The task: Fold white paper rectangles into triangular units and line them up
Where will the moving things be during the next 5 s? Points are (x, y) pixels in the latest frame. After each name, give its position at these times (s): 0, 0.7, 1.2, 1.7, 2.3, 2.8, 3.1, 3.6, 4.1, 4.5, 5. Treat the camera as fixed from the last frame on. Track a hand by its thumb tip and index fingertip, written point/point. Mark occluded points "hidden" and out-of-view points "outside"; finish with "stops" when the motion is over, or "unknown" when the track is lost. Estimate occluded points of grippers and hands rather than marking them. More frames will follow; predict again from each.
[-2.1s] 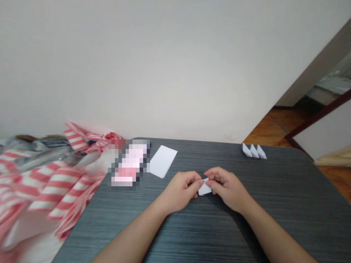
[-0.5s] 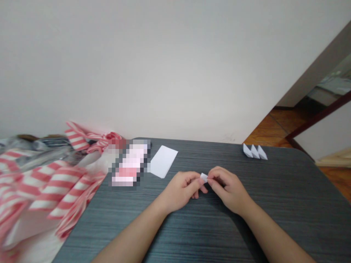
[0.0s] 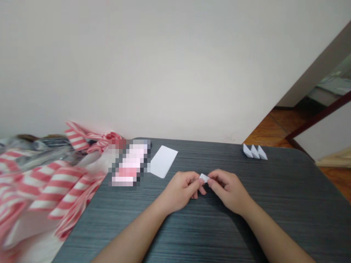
right hand: (208, 181)/(207, 184) (208, 182)/(211, 193) (207, 183)/(209, 192) (208, 182)/(212, 192) (207, 183)/(209, 190) (210, 179)/(215, 190) (209, 180)/(213, 191) (208, 182)/(212, 191) (208, 185)/(213, 196) (208, 186)/(212, 196) (209, 183)/(211, 191)

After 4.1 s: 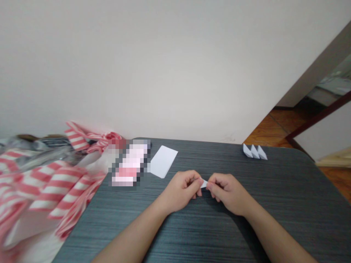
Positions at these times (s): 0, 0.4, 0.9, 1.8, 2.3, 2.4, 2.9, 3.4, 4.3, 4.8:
left hand: (205, 181)/(202, 191) (204, 181)/(202, 190) (204, 181)/(201, 192) (203, 181)/(200, 191) (205, 184)/(203, 193) (206, 184)/(205, 189) (203, 183)/(205, 191) (205, 184)/(207, 191) (206, 185)/(206, 189) (204, 181)/(205, 175)
right hand: (208, 185)/(213, 196) (208, 186)/(212, 196) (208, 183)/(211, 191) (208, 183)/(212, 192) (210, 178)/(215, 188) (210, 178)/(215, 188) (205, 184)/(207, 185) (205, 185)/(206, 185) (206, 183)/(206, 183) (209, 179)/(202, 178)

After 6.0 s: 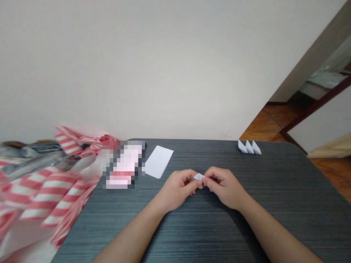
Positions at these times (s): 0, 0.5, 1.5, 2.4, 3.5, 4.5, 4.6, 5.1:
folded white paper piece: (199, 178) (198, 181) (201, 185) (199, 184) (198, 186) (200, 182) stops
left hand: (202, 182)/(202, 186) (203, 184)/(199, 196) (203, 182)/(202, 191) (200, 183)/(200, 188) (155, 165)/(144, 158) (198, 179)/(198, 190) (199, 178)/(198, 190) (201, 177)/(200, 189)
right hand: (203, 179)/(205, 186) (203, 180)/(204, 187) (203, 180)/(204, 188) (201, 181)/(204, 191) (200, 185)/(204, 194) (202, 179)/(203, 187) stops

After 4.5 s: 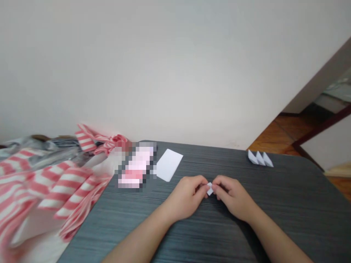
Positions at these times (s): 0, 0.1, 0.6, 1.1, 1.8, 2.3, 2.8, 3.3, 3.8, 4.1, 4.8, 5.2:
folded white paper piece: (210, 188) (210, 189) (211, 188) (210, 190) (210, 184) (211, 183) (211, 179) (210, 182) stops
left hand: (209, 186)/(209, 197) (210, 185)/(209, 197) (212, 184)/(210, 196) (209, 185)/(209, 197) (206, 179)/(206, 186) (206, 179)/(206, 183) (205, 177)/(205, 180) (209, 183)/(210, 188) (209, 183)/(209, 190) (210, 186)/(210, 195) stops
right hand: (212, 186)/(213, 194) (212, 186)/(214, 194) (213, 186)/(216, 194) (212, 186)/(213, 193) (215, 182)/(218, 190) (213, 185)/(212, 183) (218, 179)/(220, 188) (217, 182)/(217, 190) (212, 186)/(211, 191) (213, 186)/(213, 192) stops

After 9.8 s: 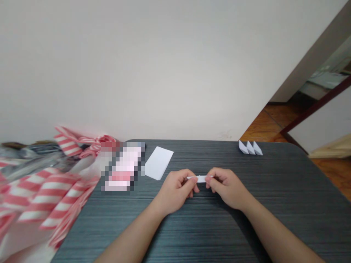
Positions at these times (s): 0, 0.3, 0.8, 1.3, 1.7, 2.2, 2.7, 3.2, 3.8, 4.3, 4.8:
left hand: (199, 179)/(197, 189) (199, 178)/(198, 188) (196, 176)/(196, 187) (199, 180)/(199, 191) (200, 180)/(199, 190) (201, 182)/(199, 191) (201, 185)/(203, 188) (200, 183)/(202, 186) (200, 182)/(202, 185) (201, 180)/(202, 184) (198, 177)/(201, 180)
right hand: (206, 179)/(208, 188) (207, 177)/(208, 186) (208, 176)/(209, 185) (205, 181)/(208, 190) (204, 184)/(206, 191) (204, 181)/(207, 190) (203, 182)/(206, 186) (204, 182)/(206, 187) (203, 181)/(206, 187) (205, 180)/(206, 185) (205, 179)/(200, 181)

